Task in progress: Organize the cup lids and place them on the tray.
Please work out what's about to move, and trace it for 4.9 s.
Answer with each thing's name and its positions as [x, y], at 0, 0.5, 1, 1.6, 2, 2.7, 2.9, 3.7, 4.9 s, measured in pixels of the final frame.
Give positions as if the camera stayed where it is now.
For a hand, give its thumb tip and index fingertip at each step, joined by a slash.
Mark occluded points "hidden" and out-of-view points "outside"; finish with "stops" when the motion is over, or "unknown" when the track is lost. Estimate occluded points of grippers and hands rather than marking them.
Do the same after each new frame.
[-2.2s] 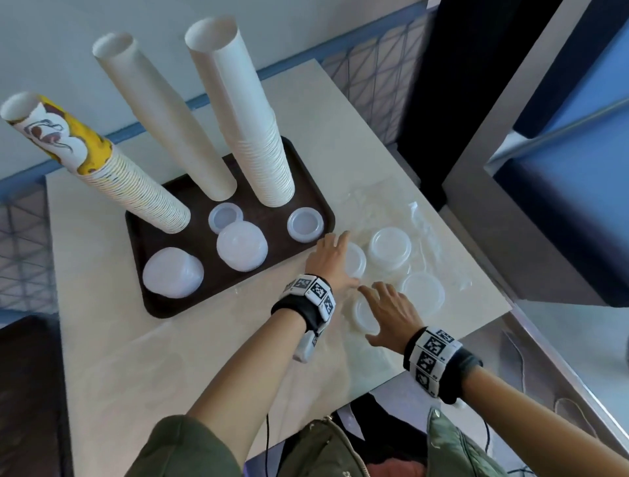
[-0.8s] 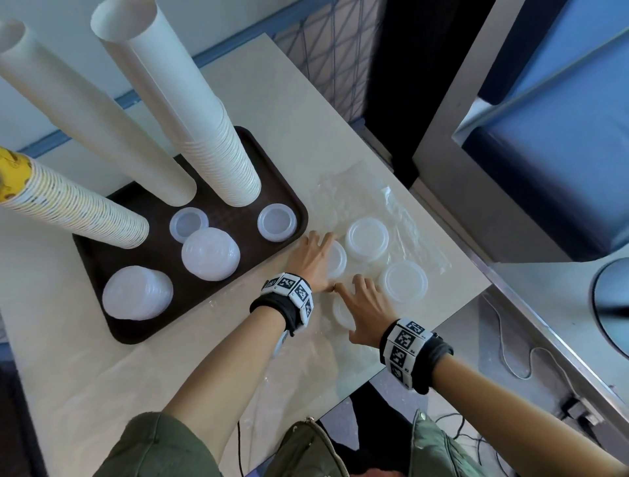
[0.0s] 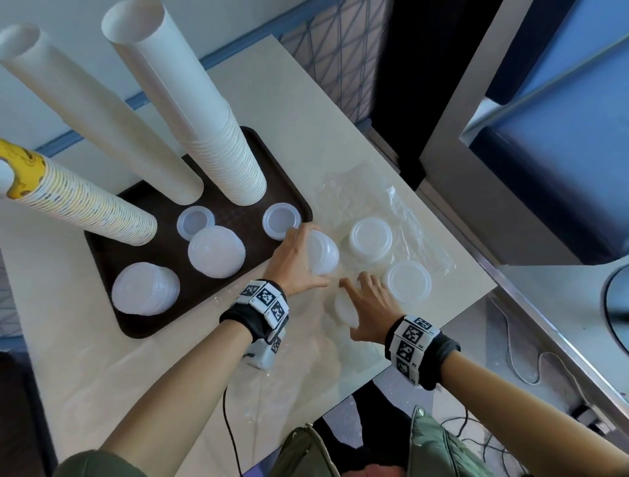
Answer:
stack of translucent lids: [319, 252] [185, 210] [180, 209] [186, 214] [192, 212] [187, 219] [186, 221] [186, 221] [177, 222]
stack of translucent lids: [346, 306] [325, 279] [305, 268] [310, 281] [314, 283] stops
left hand: [329, 278]/[316, 229] [208, 229]/[166, 189] [196, 227]/[165, 192] [201, 236]/[175, 202] [205, 230]/[178, 197] [200, 243]/[179, 203] [200, 246]/[178, 196] [192, 242]/[181, 194] [239, 265]/[214, 247]
right hand: [349, 329]/[342, 282] [318, 306]/[314, 255] [299, 292]/[297, 248] [307, 307]/[305, 268] [310, 308]/[309, 268] stops

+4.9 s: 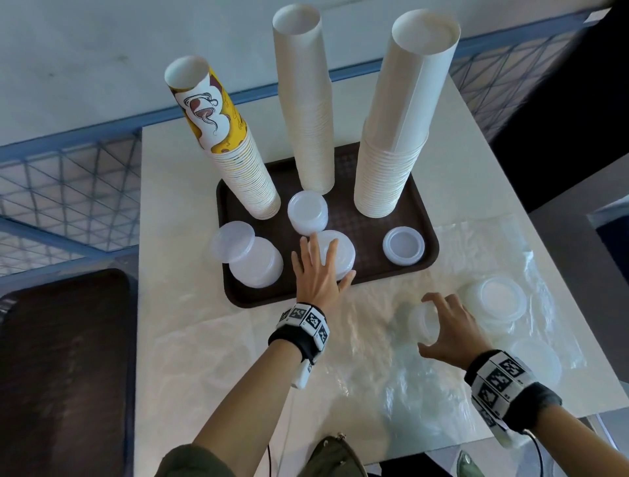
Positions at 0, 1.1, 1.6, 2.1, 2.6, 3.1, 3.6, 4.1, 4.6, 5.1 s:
single translucent lid: [233, 242] [246, 238] [248, 242] [249, 234] [249, 234] [254, 236] [233, 220] [235, 240] hidden hidden
left hand: [354, 275]/[334, 248] [269, 257]/[238, 241] [263, 258]/[237, 243] [272, 266]/[242, 247] [258, 219]/[227, 221] [267, 231]/[226, 214] [251, 212]/[215, 211] [254, 249]/[234, 222] [285, 280]/[263, 230] [291, 285]/[269, 237]

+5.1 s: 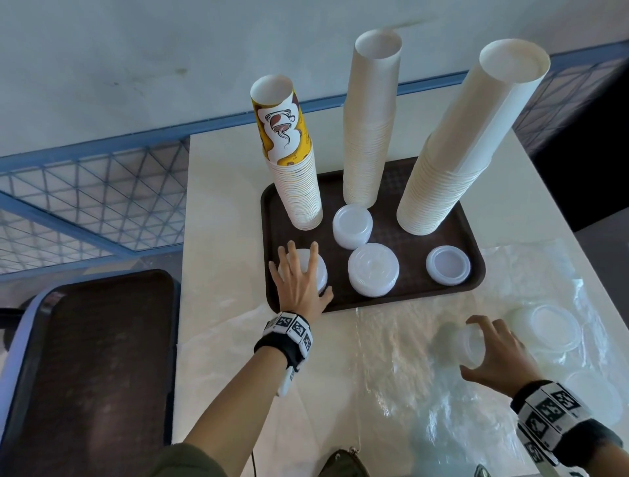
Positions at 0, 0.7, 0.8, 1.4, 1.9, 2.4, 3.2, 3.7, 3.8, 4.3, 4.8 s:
stack of translucent lids: [469, 345] [469, 341] [471, 336] [444, 256] [438, 260] [436, 259] [445, 261] stops
stack of translucent lids: [549, 329] [549, 329] [549, 329] [549, 329] [549, 329] [549, 329] [549, 329] [560, 334] [557, 333] [548, 331] [508, 316]
stack of wide white lids: [593, 394] [593, 394] [593, 394] [593, 394] [593, 394] [593, 394] [593, 394] [583, 395] [578, 391] [588, 386] outside
left hand: [332, 297]/[313, 248] [323, 293]/[314, 250] [322, 293]/[312, 250] [319, 292]/[302, 250] [324, 289]/[299, 245] [318, 298]/[299, 257] [471, 337]/[478, 299] [545, 358]/[568, 300] [542, 357]/[560, 303] [537, 356]/[550, 307] [516, 349]/[507, 285]
right hand: [459, 373]/[467, 327] [458, 369]/[467, 322] [458, 363]/[469, 317] [436, 275]/[454, 238] [429, 283]/[445, 240] [428, 283]/[444, 236] [554, 392]/[600, 347] [544, 405]/[575, 359] [545, 404]/[575, 360] [551, 404]/[576, 360] [576, 390]/[607, 343]

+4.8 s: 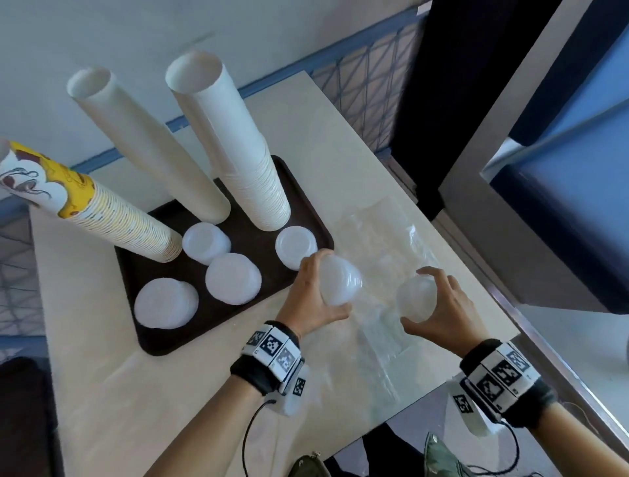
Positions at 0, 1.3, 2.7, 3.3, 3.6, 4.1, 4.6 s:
stack of translucent lids: [339, 279] [198, 231] [197, 234] [197, 235] [197, 235] [196, 234] [190, 235]
stack of wide white lids: [417, 298] [281, 239] stops
left hand: [349, 306]/[329, 253] [218, 245]/[179, 221] [215, 246]/[184, 215] [213, 247]/[186, 215] [214, 249]/[186, 214] [215, 250]/[188, 215] [203, 240]/[186, 223]
right hand: [401, 321]/[416, 272] [277, 260]/[284, 215] [278, 262]/[283, 215] [287, 264]/[284, 222] [283, 263]/[284, 218] [280, 264]/[281, 217] [274, 254]/[281, 214]

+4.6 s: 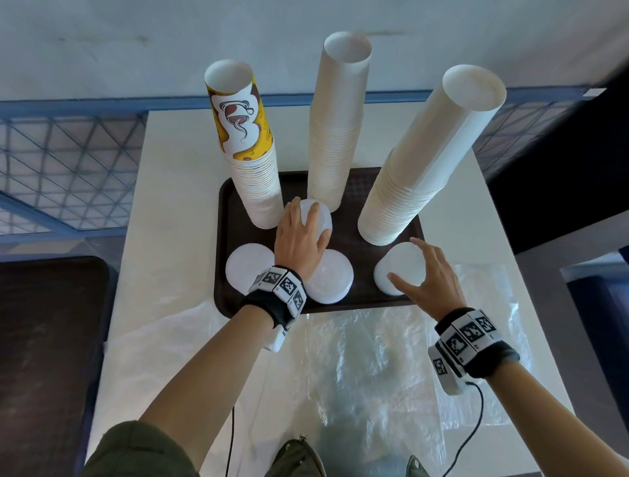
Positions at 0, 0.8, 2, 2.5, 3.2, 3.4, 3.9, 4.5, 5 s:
paper cup stack with yellow printed top: [247, 147] [247, 147] [247, 147] [247, 147] [247, 147] [247, 147] [272, 141] [317, 129] [315, 131]
narrow white paper cup stack: [336, 123] [336, 123] [341, 127] [362, 124] [369, 121] stops
wide white paper cup stack: [427, 156] [427, 156] [418, 126] stops
left hand: [324, 230]/[314, 206] [350, 113]/[291, 60] [362, 122]/[324, 87] [384, 118]/[347, 86] [364, 64]/[331, 3] [284, 36]/outside [285, 92]/[249, 61] [340, 85]/[308, 51] [339, 93]/[301, 62]
right hand: [390, 276]/[412, 240] [407, 194]/[460, 131] [407, 145]/[431, 102] [404, 147]/[430, 104] [405, 147]/[431, 109] [404, 148]/[429, 112] stops

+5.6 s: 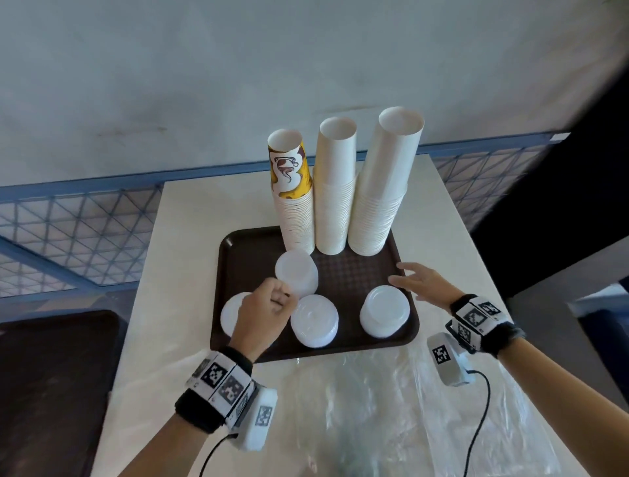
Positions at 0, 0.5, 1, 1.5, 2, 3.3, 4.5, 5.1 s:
stack of translucent lids: [296, 273] [296, 273] [296, 273] [296, 273] [299, 273] [309, 274] [307, 299] [301, 305]
stack of white lids: [314, 321] [322, 319] [355, 280] [376, 270] stops
left hand: [297, 296]/[288, 290] [323, 324]/[302, 323] [354, 287]/[337, 286] [350, 281]/[350, 269] [299, 263]/[297, 247] [324, 299]/[290, 241] [328, 321]/[285, 274] [319, 323]/[281, 283]
right hand: [388, 281]/[395, 268] [378, 307]/[381, 297] [380, 306]/[390, 301] [382, 306]/[389, 300] [382, 307]/[381, 297] [403, 321]/[430, 296] [397, 331]/[423, 304] [389, 328]/[416, 300]

